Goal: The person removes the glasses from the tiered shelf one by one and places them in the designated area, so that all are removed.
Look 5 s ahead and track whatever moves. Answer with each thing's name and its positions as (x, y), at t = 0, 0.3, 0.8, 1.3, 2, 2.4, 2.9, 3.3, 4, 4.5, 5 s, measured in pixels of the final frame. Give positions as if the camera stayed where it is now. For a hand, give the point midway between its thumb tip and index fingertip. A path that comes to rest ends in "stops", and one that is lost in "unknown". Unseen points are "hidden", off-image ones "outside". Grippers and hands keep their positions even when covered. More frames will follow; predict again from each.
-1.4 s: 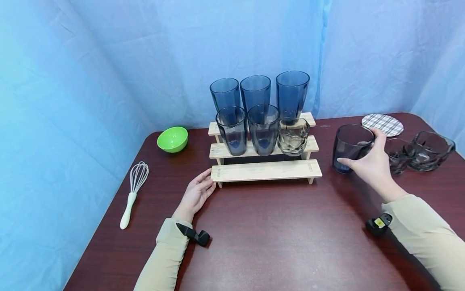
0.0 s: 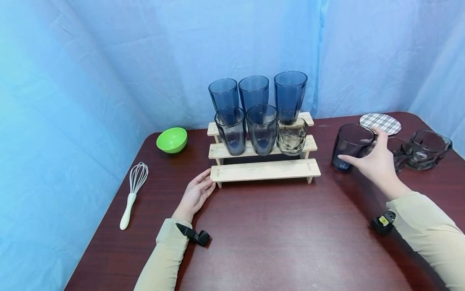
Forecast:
right hand: (359, 141) (360, 138) (360, 129) (342, 131) (316, 139) (309, 141) (303, 137) (299, 133) stops

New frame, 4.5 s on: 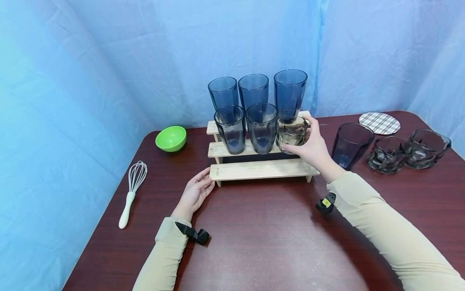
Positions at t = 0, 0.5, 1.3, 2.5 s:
short twisted smoky glass: (291, 134) (292, 136) (300, 142) (314, 146)
right hand: (296, 130) (296, 130) (301, 139) (316, 144)

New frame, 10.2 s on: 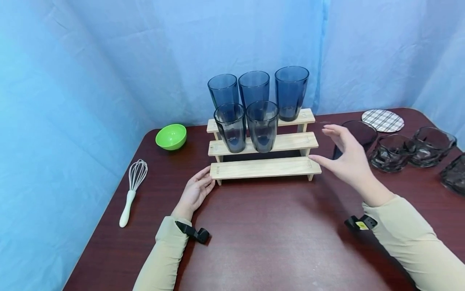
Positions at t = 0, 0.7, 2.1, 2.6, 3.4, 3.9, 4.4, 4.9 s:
tall smoky gray glass: (262, 126) (262, 126) (262, 127) (264, 131) (268, 135) (272, 138) (276, 146) (290, 149)
right hand: (320, 141) (286, 128) (270, 122) (272, 126) (275, 131) (278, 135) (284, 143) (296, 147)

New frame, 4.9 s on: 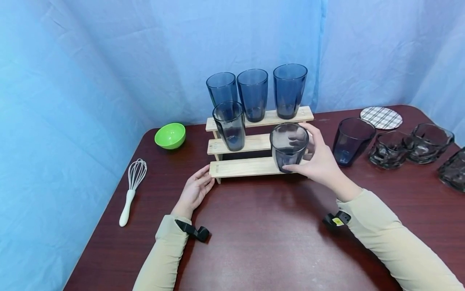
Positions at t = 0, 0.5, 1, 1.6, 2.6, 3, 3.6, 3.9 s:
tall smoky gray glass: (288, 147) (309, 152) (338, 155) (381, 154) (422, 162) (425, 165) stops
right hand: (295, 145) (315, 151) (345, 154) (388, 153) (434, 158) (439, 156) (425, 162) (427, 160)

